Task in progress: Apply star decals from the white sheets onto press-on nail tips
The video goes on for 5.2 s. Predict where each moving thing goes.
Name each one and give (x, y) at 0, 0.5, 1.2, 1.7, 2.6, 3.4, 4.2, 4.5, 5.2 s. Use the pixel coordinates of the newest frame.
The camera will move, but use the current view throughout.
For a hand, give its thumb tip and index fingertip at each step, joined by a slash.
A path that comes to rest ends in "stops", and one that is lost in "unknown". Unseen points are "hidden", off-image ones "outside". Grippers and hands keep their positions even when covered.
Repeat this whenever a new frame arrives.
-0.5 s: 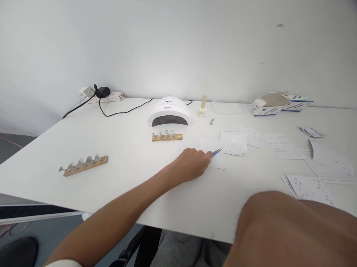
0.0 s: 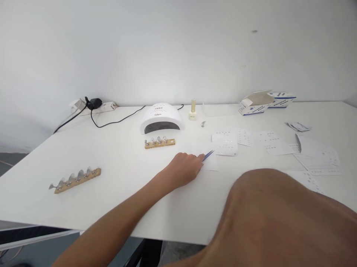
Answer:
purple tweezers: (207, 156) (205, 157) (202, 157) (203, 156) (203, 157) (203, 157) (191, 147) (191, 146) (198, 147)
flat white star decal sheet: (268, 138) (268, 138) (268, 138) (269, 137) (269, 134) (288, 109) (231, 159) (233, 161) (224, 154)
left hand: (201, 164)/(202, 158) (201, 163)/(200, 159) (202, 160)/(202, 153) (201, 160)/(201, 154) (200, 160)/(201, 153) (201, 160)/(201, 155) (193, 150)/(190, 149) (189, 148)/(189, 150) (198, 149)/(201, 147)

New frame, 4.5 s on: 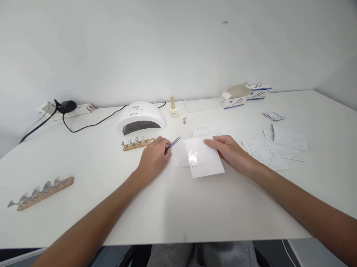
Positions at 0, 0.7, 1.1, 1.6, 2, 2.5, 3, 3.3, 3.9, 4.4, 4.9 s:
purple tweezers: (172, 145) (175, 145) (181, 156) (176, 149) (172, 145) (176, 149) (177, 152) (176, 152) (175, 150) (180, 158) (181, 153)
flat white star decal sheet: (204, 156) (199, 150) (200, 148) (207, 138) (236, 125) (231, 128) stops
curled glossy white decal sheet: (203, 131) (203, 131) (203, 131) (203, 131) (203, 131) (203, 131) (212, 126) (213, 122) (202, 137) (201, 142) (200, 142)
left hand: (169, 146)/(170, 149) (175, 147)/(179, 145) (183, 157)/(180, 162) (177, 151)/(175, 155) (173, 147)/(172, 151) (177, 151)/(176, 155) (178, 153)/(177, 157) (178, 152)/(177, 156) (177, 150)/(178, 153) (183, 156)/(181, 162) (183, 155)/(181, 159)
right hand: (203, 141)/(205, 152) (201, 146)/(200, 145) (201, 144)/(201, 145) (211, 137)/(211, 133) (239, 125)/(240, 114) (227, 124)/(229, 115) (214, 130)/(219, 114) (216, 129)/(213, 118) (206, 140)/(200, 136) (204, 143)/(203, 144) (202, 148)/(198, 140)

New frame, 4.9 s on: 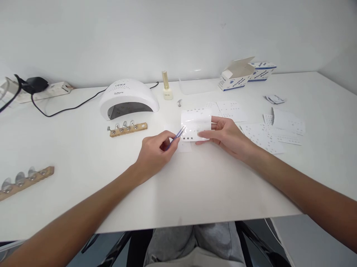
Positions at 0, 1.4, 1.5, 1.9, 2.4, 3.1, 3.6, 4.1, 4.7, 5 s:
purple tweezers: (175, 138) (179, 149) (179, 149) (179, 149) (179, 149) (179, 148) (180, 149) (180, 149) (180, 151) (181, 153)
left hand: (177, 140)/(175, 145) (180, 149)/(177, 155) (181, 149)/(178, 155) (181, 148)/(177, 155) (182, 148)/(177, 155) (182, 148)/(177, 155) (182, 148)/(177, 155) (183, 149)/(180, 155) (184, 150)/(181, 155) (185, 151)/(182, 156)
right hand: (199, 132)/(194, 124) (195, 133)/(197, 133) (194, 132)/(197, 133) (195, 132)/(199, 134) (195, 133)/(199, 134) (194, 133)/(196, 134) (195, 133)/(196, 134) (194, 133)/(200, 133) (193, 134)/(198, 133) (194, 135)/(197, 134)

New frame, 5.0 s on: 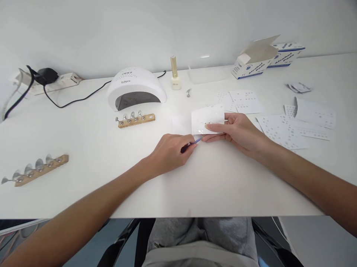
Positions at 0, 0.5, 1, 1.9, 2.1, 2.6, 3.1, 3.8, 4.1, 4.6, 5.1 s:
purple tweezers: (190, 145) (187, 137) (187, 140) (189, 140) (190, 139) (189, 138) (189, 138) (190, 138) (186, 126) (174, 123) (169, 116)
curled glossy white decal sheet: (208, 120) (209, 117) (208, 118) (208, 118) (209, 118) (210, 116) (212, 112) (213, 109) (222, 110) (220, 124) (220, 124)
left hand: (195, 144)/(192, 148) (189, 138)/(187, 145) (190, 140)/(187, 145) (194, 139)/(190, 144) (193, 138)/(189, 145) (193, 138)/(187, 144) (193, 139)/(187, 145) (193, 140)/(188, 145) (186, 129)/(183, 138) (176, 124)/(176, 131) (171, 118)/(171, 127)
right hand: (205, 126)/(208, 125) (207, 121)/(211, 123) (207, 122)/(211, 124) (206, 122)/(210, 125) (206, 123)/(210, 124) (207, 121)/(208, 123) (206, 123)/(213, 125) (208, 120)/(218, 123) (221, 117)/(237, 122) (232, 98)/(240, 113) (185, 99)/(189, 96)

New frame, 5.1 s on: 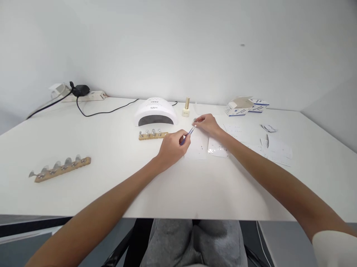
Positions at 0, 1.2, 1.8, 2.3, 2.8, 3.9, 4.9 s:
purple tweezers: (187, 136) (195, 149) (195, 155) (196, 154) (196, 154) (196, 154) (186, 132)
nail tip on small metal stand: (194, 124) (205, 145) (204, 145) (204, 146) (204, 145) (205, 144) (203, 148)
left hand: (188, 137)/(186, 143) (197, 149)/(194, 156) (198, 153)/(195, 160) (198, 153)/(194, 160) (198, 153)/(194, 160) (199, 154)/(194, 162) (185, 122)/(188, 134)
right hand: (192, 125)/(195, 123) (204, 146)/(204, 146) (204, 146)/(203, 145) (204, 146)/(204, 145) (204, 146)/(204, 145) (205, 145)/(205, 145) (201, 152)/(203, 150)

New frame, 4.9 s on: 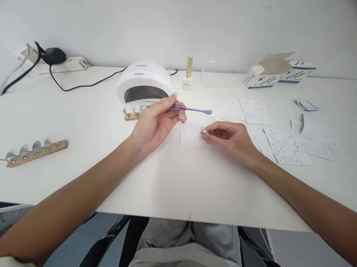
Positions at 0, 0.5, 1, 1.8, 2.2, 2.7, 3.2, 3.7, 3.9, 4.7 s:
purple tweezers: (180, 108) (184, 112) (183, 137) (186, 148) (185, 150) (185, 151) (185, 151) (182, 149) stops
nail tip on small metal stand: (205, 133) (207, 129) (210, 127) (208, 128) (207, 129) (207, 129) (207, 129) (208, 127) (208, 128) (212, 128)
left hand: (177, 92)/(183, 112) (188, 106)/(197, 110) (197, 129)/(214, 125) (199, 137)/(215, 140) (200, 139)/(212, 143) (200, 141)/(213, 144) (200, 141)/(213, 145) (197, 137)/(214, 141) stops
right hand: (202, 138)/(204, 135) (205, 133)/(207, 131) (209, 126)/(207, 129) (209, 127)/(204, 130) (211, 128)/(204, 132) (213, 128)/(205, 132) (210, 129)/(205, 131) (210, 129)/(205, 131) (209, 129)/(204, 131) (213, 128)/(209, 129)

